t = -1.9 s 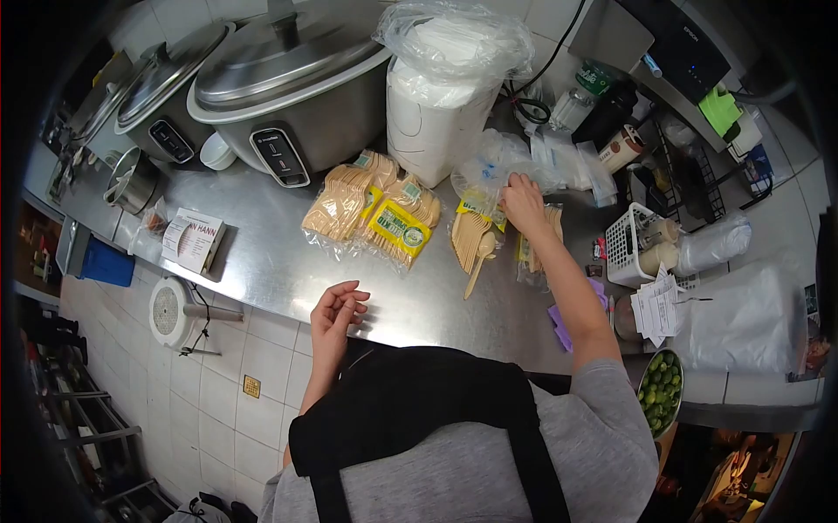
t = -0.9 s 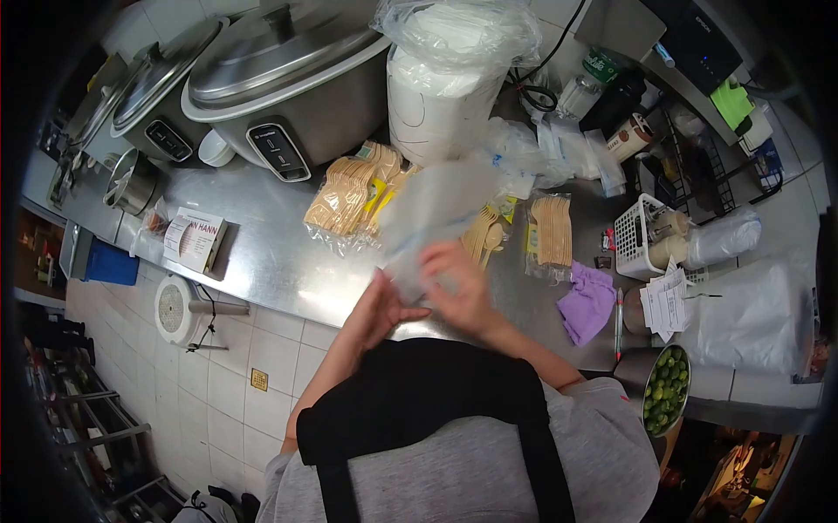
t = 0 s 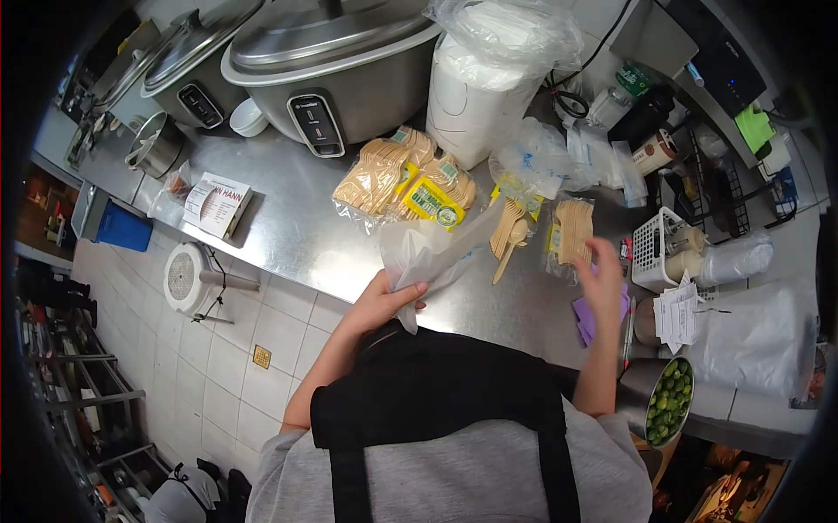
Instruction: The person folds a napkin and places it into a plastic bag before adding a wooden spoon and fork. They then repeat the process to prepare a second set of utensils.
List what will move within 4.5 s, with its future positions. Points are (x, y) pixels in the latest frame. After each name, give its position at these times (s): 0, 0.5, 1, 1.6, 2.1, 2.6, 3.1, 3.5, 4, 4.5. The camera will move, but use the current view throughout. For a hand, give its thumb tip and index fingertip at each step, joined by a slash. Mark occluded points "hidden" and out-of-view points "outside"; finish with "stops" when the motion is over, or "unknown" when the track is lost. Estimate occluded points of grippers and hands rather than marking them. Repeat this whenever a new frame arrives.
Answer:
translucent plastic bag with blue print: (432, 255) (418, 242) (422, 240) (415, 233) (382, 240) (409, 258) (425, 280) (425, 277) (430, 284) (442, 292)
translucent plastic bag with blue print: hidden hidden (631, 159) (618, 183) stops
left hand: (424, 285)/(423, 272) (375, 264)/(379, 253) (383, 248)/(386, 241) (391, 249)/(395, 240) (353, 259)/(355, 251) (371, 255)/(364, 242) (421, 272)/(417, 252) (410, 257)/(407, 257) (385, 261)/(383, 269) (427, 274)/(424, 277)
right hand: (575, 263)/(586, 244) (490, 226)/(490, 227) (666, 159)/(668, 159) (500, 201)/(493, 199) (450, 217)/(444, 219) (473, 218)/(475, 205) (403, 240)/(407, 231) (417, 247)/(424, 234) (605, 268)/(611, 266) (535, 267)/(546, 241)

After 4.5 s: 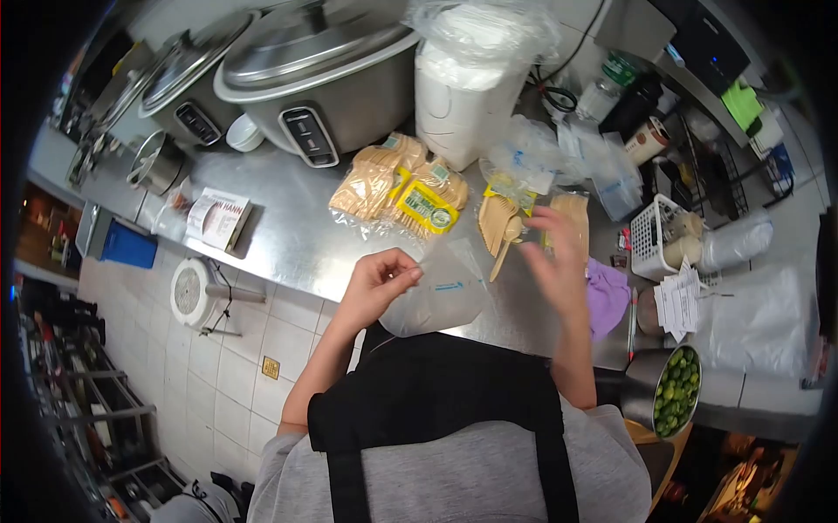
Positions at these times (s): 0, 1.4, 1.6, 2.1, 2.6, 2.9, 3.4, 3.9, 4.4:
translucent plastic bag with blue print: (435, 290) (388, 264) (415, 254) (423, 250) (409, 256) (407, 257) (390, 204) (376, 232) (363, 216)
left hand: (419, 273)/(416, 276) (407, 269)/(402, 275) (405, 266)/(397, 275) (419, 259)/(409, 267) (424, 267)/(417, 272) (429, 271)/(423, 273) (387, 258)/(381, 243) (364, 241)/(367, 221) (342, 283)/(364, 258)
right hand: (527, 261)/(535, 234) (420, 270)/(426, 272) (509, 241)/(509, 242) (604, 263)/(610, 263) (432, 271)/(439, 271) (430, 275)/(446, 273) (441, 225)/(455, 225) (403, 266)/(398, 259) (425, 243)/(417, 234)

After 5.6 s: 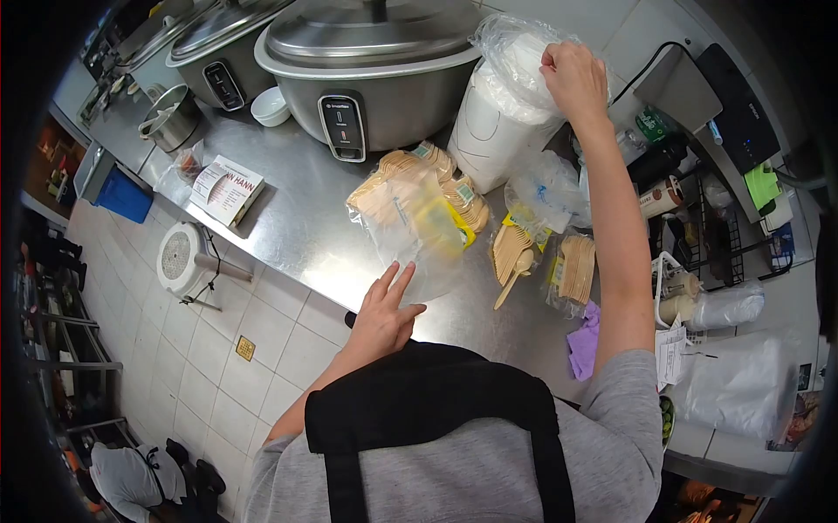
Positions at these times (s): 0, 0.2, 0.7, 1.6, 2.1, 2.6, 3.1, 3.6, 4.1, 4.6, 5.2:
translucent plastic bag with blue print: (414, 233) (415, 230) (404, 238) (401, 235) (401, 235) (400, 240) (400, 241) (433, 266) (435, 265) (396, 273) (386, 272)
white paper napkin: hidden hidden hidden (403, 268) (449, 270) (503, 286) (453, 304) (433, 270) (436, 282) (365, 268) (354, 271)
left hand: (407, 319)/(422, 309) (409, 315)/(424, 304) (406, 315)/(419, 302) (387, 256)/(404, 243) (435, 268)/(439, 220) (428, 318)/(435, 305) (400, 275)/(430, 238) (460, 326)/(493, 298) (460, 329)/(493, 302) (452, 332)/(482, 302) (420, 337)/(451, 316)
right hand: (549, 67)/(551, 65) (546, 70)/(552, 67) (546, 71)/(549, 67) (450, 269)/(461, 229) (487, 271)/(464, 255) (528, 294)/(520, 280) (473, 320)/(464, 299) (470, 281)/(456, 267) (462, 304)/(454, 280) (388, 285)/(372, 258) (376, 275)/(368, 257)

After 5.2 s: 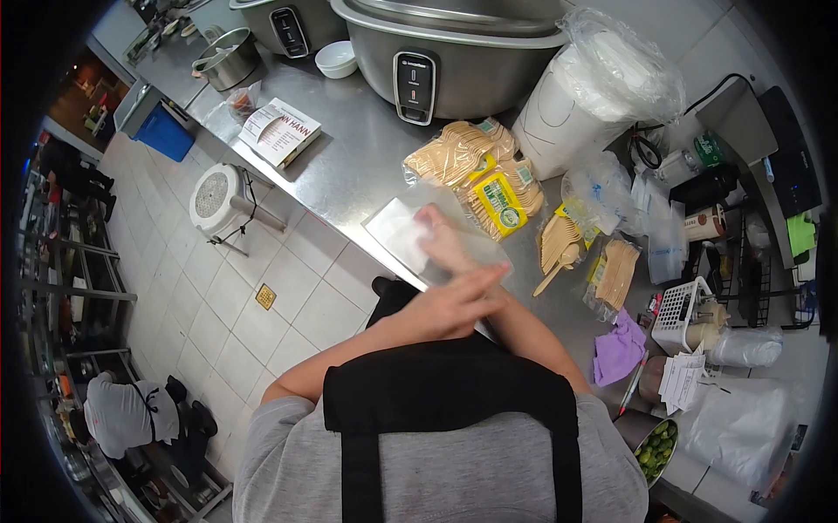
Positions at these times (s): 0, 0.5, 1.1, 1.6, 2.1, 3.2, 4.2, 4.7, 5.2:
wooden spoon: (558, 268) (558, 268) (569, 277) (577, 284) (484, 273) (470, 271) (493, 275) (477, 266) (517, 265)
wooden fork: hidden hidden hidden hidden hidden hidden (626, 345) (476, 268) (517, 268)
left hand: (462, 307)/(499, 290) (393, 244)/(400, 227) (437, 240)/(449, 222) (480, 268)/(492, 258) (475, 254)/(489, 253) (465, 253)/(480, 249) (487, 253)/(506, 251) (474, 234)/(487, 233) (458, 226)/(460, 210)
right hand: (421, 240)/(418, 221) (438, 252)/(439, 230) (559, 282)/(578, 273) (575, 288)/(585, 271) (534, 287)/(541, 275) (603, 287)/(608, 291) (627, 369)/(624, 372) (497, 312)/(496, 316) (536, 307)/(525, 304)

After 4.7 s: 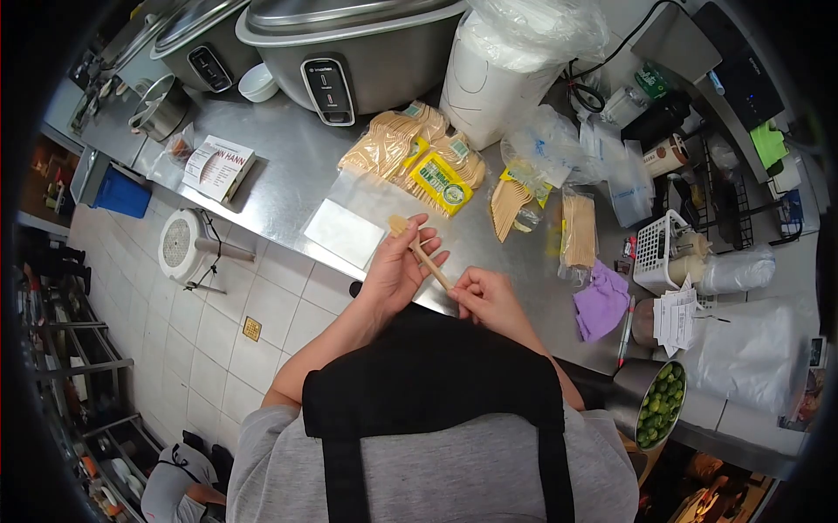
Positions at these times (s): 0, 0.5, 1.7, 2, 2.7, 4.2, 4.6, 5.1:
translucent plastic bag with blue print: (371, 225) (371, 225) (387, 228) (383, 195) (396, 205) (435, 267) stops
white paper napkin: (344, 233) (344, 233) (344, 233) (344, 190) (358, 209) (405, 263) stops
wooden spoon: (419, 251) (463, 241) (385, 234) hidden hidden (435, 251) hidden hidden
wooden fork: (422, 254) (466, 243) (388, 235) hidden hidden (438, 251) hidden hidden
left hand: (409, 220)/(425, 216) (390, 216)/(392, 200) (405, 184)/(402, 185) (354, 150)/(348, 153) (351, 172)/(344, 178) (368, 271)/(367, 273) (362, 261)/(364, 263) (366, 258)/(363, 260)
right hand: (455, 293)/(456, 297) (494, 279)/(484, 278) (419, 235)/(421, 242) (458, 232)/(466, 238) (447, 166)/(436, 129) (502, 265)/(502, 262) (494, 261)/(495, 263) (497, 255)/(501, 248)

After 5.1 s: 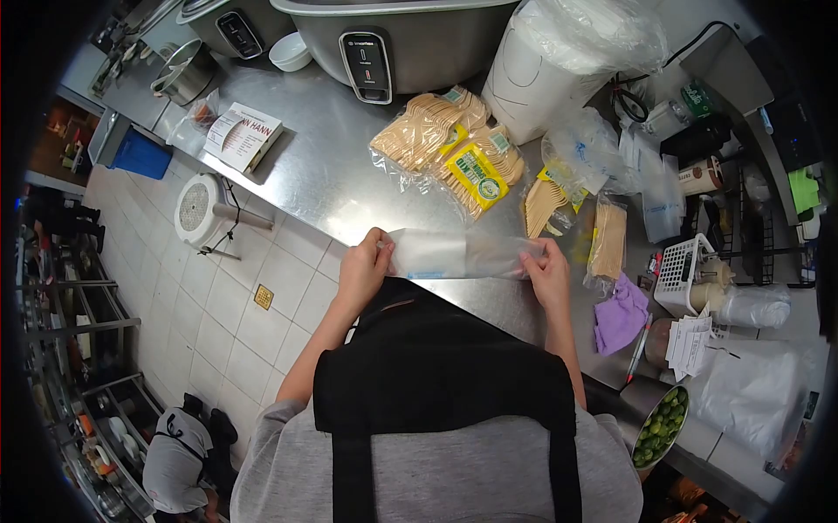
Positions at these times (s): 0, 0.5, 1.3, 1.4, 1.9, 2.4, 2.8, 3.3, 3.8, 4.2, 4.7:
translucent plastic bag with blue print: (458, 255) (462, 250) (457, 273) (456, 283) (466, 232) (474, 206) (464, 218) (464, 184) (422, 236) (416, 248) (411, 263)
white paper napkin: (428, 254) (424, 245) (413, 282) (417, 289) (425, 262) (443, 249) (456, 260) (450, 243) (427, 216) (412, 231) (402, 246)
wooden spoon: hidden hidden (461, 288) (459, 298) (459, 258) (473, 236) (477, 252) (464, 237) hidden hidden hidden
wooden fork: hidden hidden (463, 289) (462, 299) (462, 258) (476, 236) (479, 252) (467, 237) hidden hidden hidden
left hand: (392, 245)/(388, 247) (432, 277)/(450, 250) (443, 272)/(447, 273) (447, 281)/(446, 282) (424, 261)/(423, 263) (437, 245)/(452, 249) (453, 269)/(466, 240) (447, 238)/(462, 245) (409, 255)/(417, 241) (411, 281)/(414, 277) (372, 250)/(402, 269)
right hand: (526, 256)/(530, 250) (528, 252)/(536, 237) (519, 242)/(521, 210) (485, 264)/(481, 246) (578, 188)/(572, 186) (509, 174)/(505, 155) (480, 203)/(480, 192) (487, 187)/(479, 170) (451, 255)/(446, 246) (441, 274)/(441, 275) (440, 258)/(438, 266)

